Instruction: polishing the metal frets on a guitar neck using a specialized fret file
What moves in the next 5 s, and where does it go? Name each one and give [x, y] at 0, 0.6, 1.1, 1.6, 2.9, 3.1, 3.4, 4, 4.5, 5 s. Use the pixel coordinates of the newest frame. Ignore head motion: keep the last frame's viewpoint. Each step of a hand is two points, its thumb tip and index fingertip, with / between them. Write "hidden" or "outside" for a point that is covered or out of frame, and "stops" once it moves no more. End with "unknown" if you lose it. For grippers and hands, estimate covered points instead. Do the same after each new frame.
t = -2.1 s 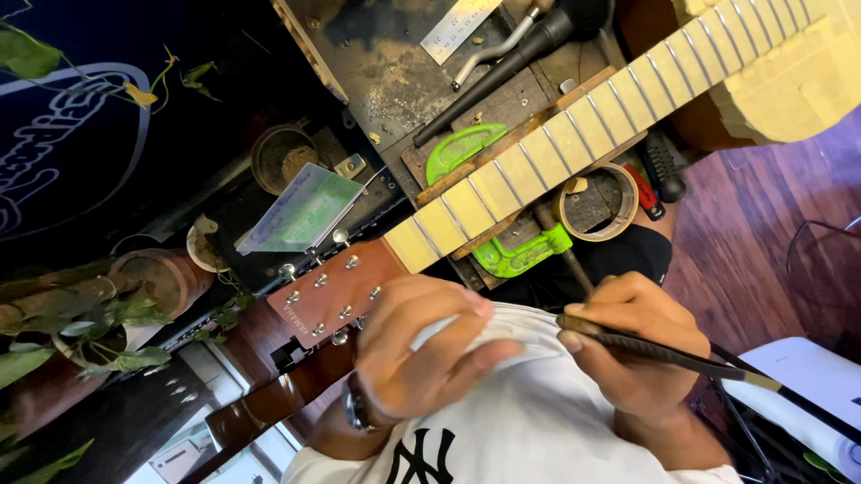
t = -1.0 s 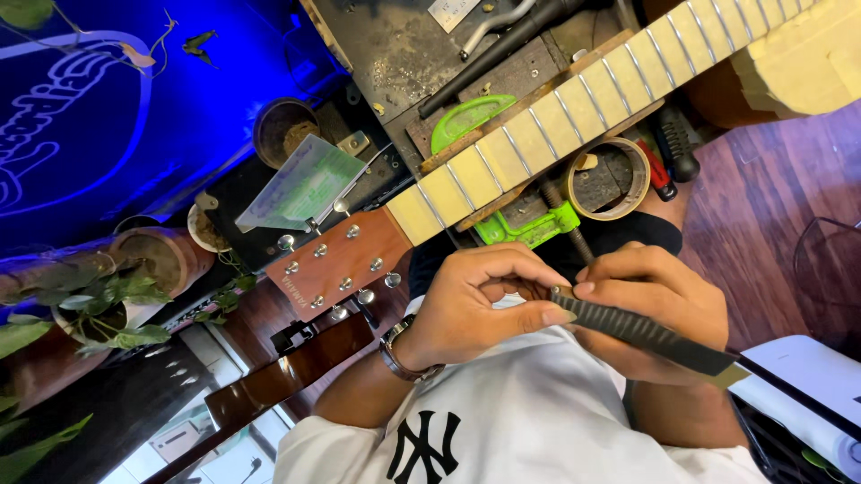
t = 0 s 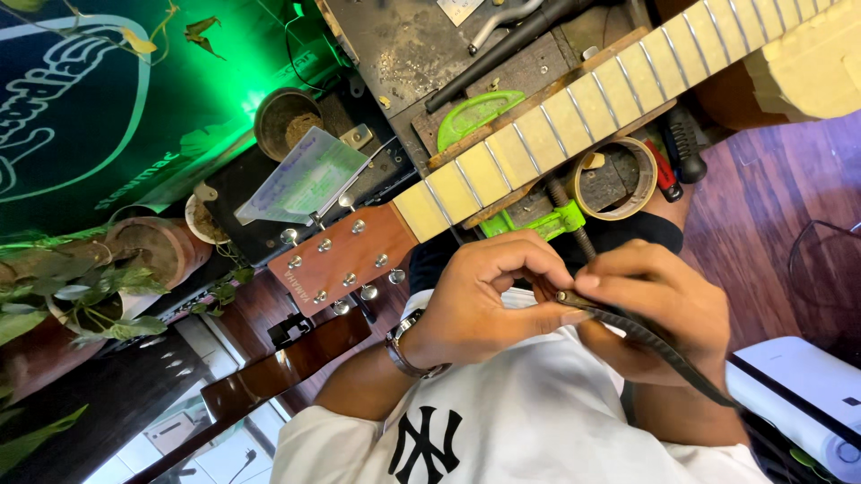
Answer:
fret file wrapped in a dark sandpaper strip: [638, 332] [629, 340] [572, 351] [551, 350] [582, 238] [558, 224] [505, 134] [505, 128] [524, 171] [552, 223]
left hand: [579, 315]/[569, 291] [558, 351]/[556, 299] [526, 310]/[539, 307] [495, 297]/[508, 310] [459, 224]/[406, 161] [456, 222]/[409, 167] [449, 237]/[404, 169] [448, 224]/[411, 169] stops
right hand: [576, 301]/[585, 283] [568, 331]/[562, 295] [540, 306]/[534, 291] [516, 303]/[507, 293] [526, 198]/[538, 190] [513, 190]/[527, 184] [479, 123]/[496, 130] [482, 123]/[490, 120] [490, 142]/[500, 147] [511, 187]/[524, 183]

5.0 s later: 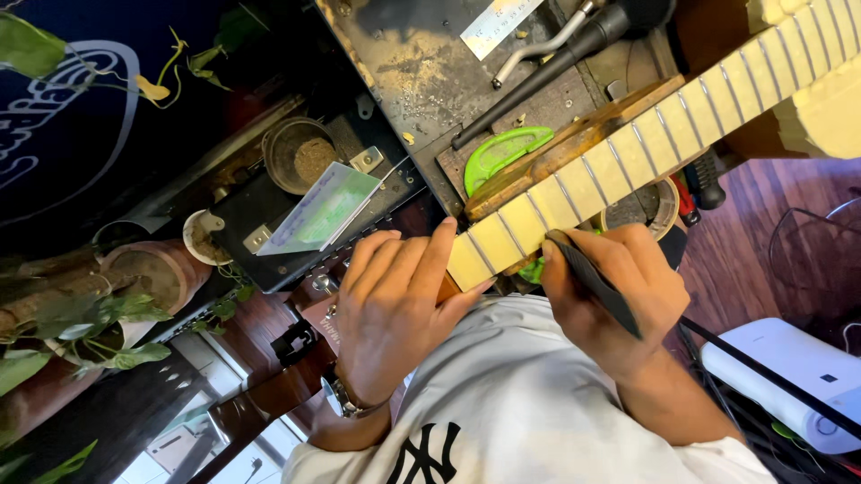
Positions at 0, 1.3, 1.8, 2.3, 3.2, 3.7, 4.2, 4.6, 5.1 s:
fret file wrapped in a dark sandpaper strip: [595, 280] [620, 284] [602, 270] [604, 288] [543, 193] [540, 196] [573, 238] [607, 304] [711, 359]
left hand: [493, 282]/[452, 221] [493, 281]/[452, 224] [490, 282]/[450, 223] [492, 277]/[450, 224] [490, 275]/[450, 221] [494, 275]/[451, 222] [492, 276]/[454, 220] [488, 273]/[452, 222] [485, 267]/[452, 219]
right hand: [552, 243]/[563, 237] [559, 251]/[571, 246] [554, 231]/[560, 233] [557, 245]/[570, 241] [523, 177]/[538, 186] [522, 184]/[532, 183] [536, 212]/[548, 214] [574, 284]/[582, 290] [654, 334]/[657, 355]

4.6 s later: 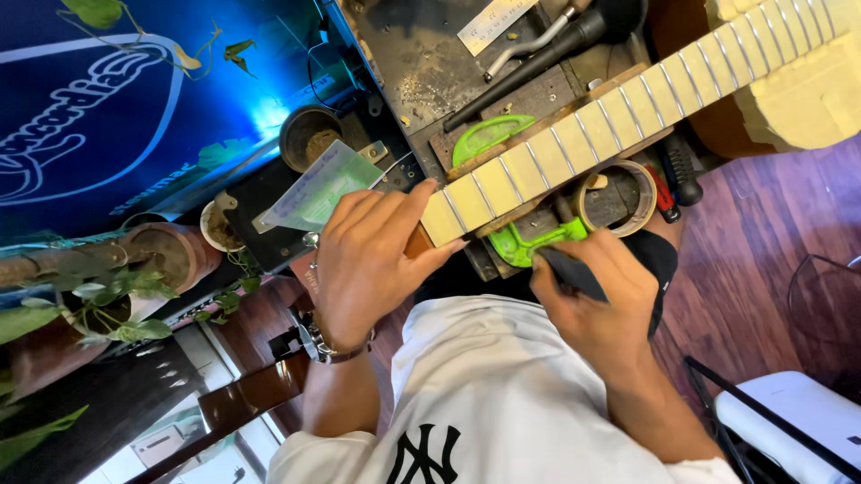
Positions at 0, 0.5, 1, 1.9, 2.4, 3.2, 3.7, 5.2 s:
fret file wrapped in a dark sandpaper strip: [572, 272] [678, 340] [680, 350] [633, 350] [616, 355] [592, 300] [577, 355] [587, 352]
left hand: [463, 240]/[432, 187] [461, 233]/[433, 185] [453, 224]/[427, 176] [457, 221]/[427, 170] [458, 225]/[429, 172] [517, 356]/[500, 301] [489, 329]/[494, 315] [514, 340]/[508, 323]
right hand: [542, 252]/[549, 258] [623, 314]/[626, 336] [614, 334]/[619, 339] [571, 348]/[577, 345] [558, 354]/[560, 350] [530, 307]/[525, 274] [498, 333]/[518, 313] [515, 364]/[539, 298]

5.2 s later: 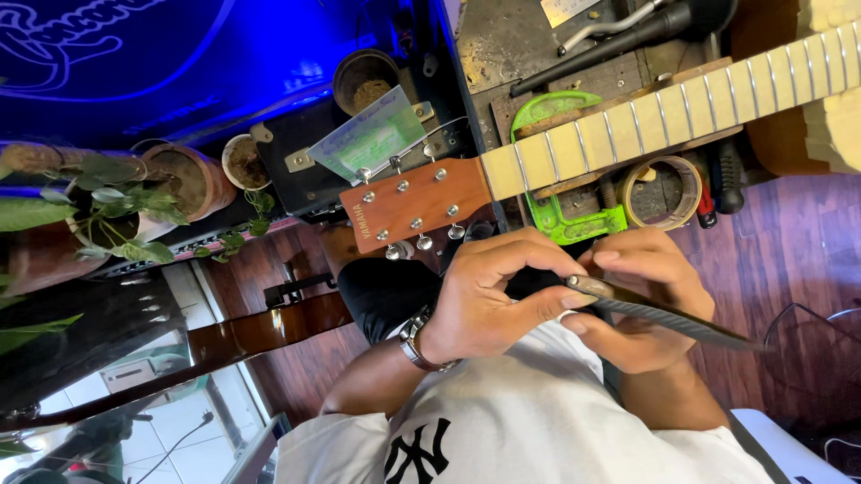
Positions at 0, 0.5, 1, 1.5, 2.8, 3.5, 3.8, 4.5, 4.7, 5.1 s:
fret file wrapped in a dark sandpaper strip: [651, 312] [622, 335] [579, 339] [637, 288] [601, 311] [590, 326] [593, 321] [633, 233] [630, 227] [625, 217]
left hand: [578, 291]/[575, 273] [556, 311]/[552, 279] [532, 278]/[539, 294] [283, 274]/[297, 283] [575, 288]/[565, 257] [557, 269]/[548, 277] [563, 262]/[553, 267] [525, 169]/[505, 130] [535, 183]/[503, 128] [533, 184]/[504, 130]
right hand: [567, 319]/[605, 258] [565, 308]/[573, 285] [543, 291]/[540, 273] [575, 252]/[593, 240] [548, 288]/[559, 266] [555, 270]/[550, 269] [555, 262]/[551, 261] [572, 192]/[589, 189] [568, 187]/[585, 185] [569, 181]/[579, 181]

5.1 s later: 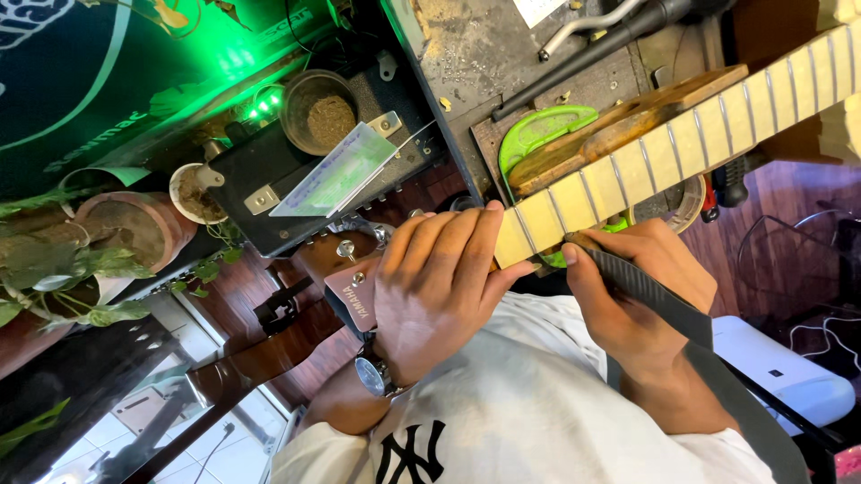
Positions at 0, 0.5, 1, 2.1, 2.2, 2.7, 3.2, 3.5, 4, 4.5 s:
fret file wrapped in a dark sandpaper strip: [640, 286] [613, 239] [595, 196] [586, 188] [602, 209] [578, 172] [588, 210] [621, 282] [611, 251] [592, 212]
right hand: [572, 243]/[584, 241] [556, 202]/[563, 207] [549, 177]/[563, 192] [546, 168]/[574, 202] [554, 179]/[565, 182] [545, 166]/[554, 164] [544, 181]/[560, 184] [566, 230]/[581, 232] [560, 210]/[571, 218] [556, 186]/[564, 196]

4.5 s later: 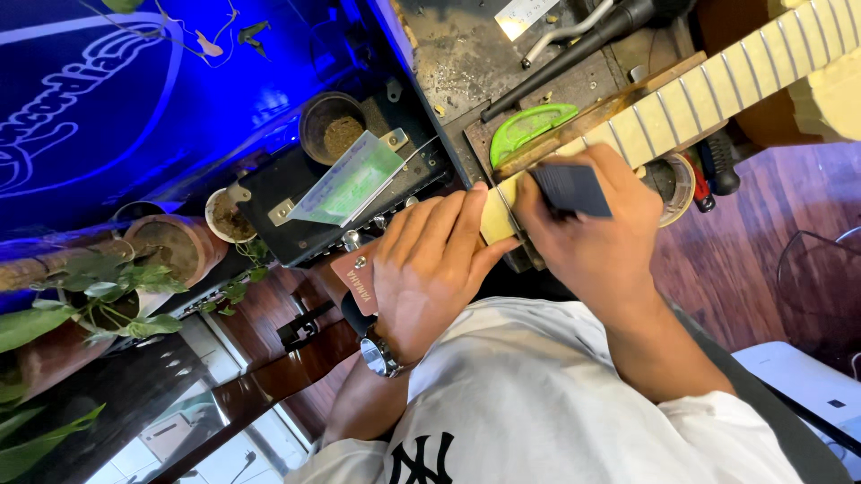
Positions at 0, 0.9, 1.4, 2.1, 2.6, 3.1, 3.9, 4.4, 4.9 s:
fret file wrapped in a dark sandpaper strip: [569, 188] [577, 204] [634, 300] [646, 354] [643, 374] [636, 372] [632, 347] [593, 394] [568, 374]
left hand: [520, 240]/[482, 188] [524, 240]/[482, 191] [525, 241]/[482, 191] [569, 341]/[538, 317] [579, 347]/[520, 323] [571, 346]/[503, 335] [572, 345]/[503, 354] [556, 348]/[553, 339] [515, 314]/[523, 333]
right hand: [534, 167]/[542, 175] [534, 179]/[547, 184] [576, 269]/[577, 270] [583, 382]/[578, 314] [571, 342]/[590, 329] [563, 345]/[578, 325] [556, 358]/[585, 286] [553, 338]/[547, 334] [518, 316]/[520, 318]

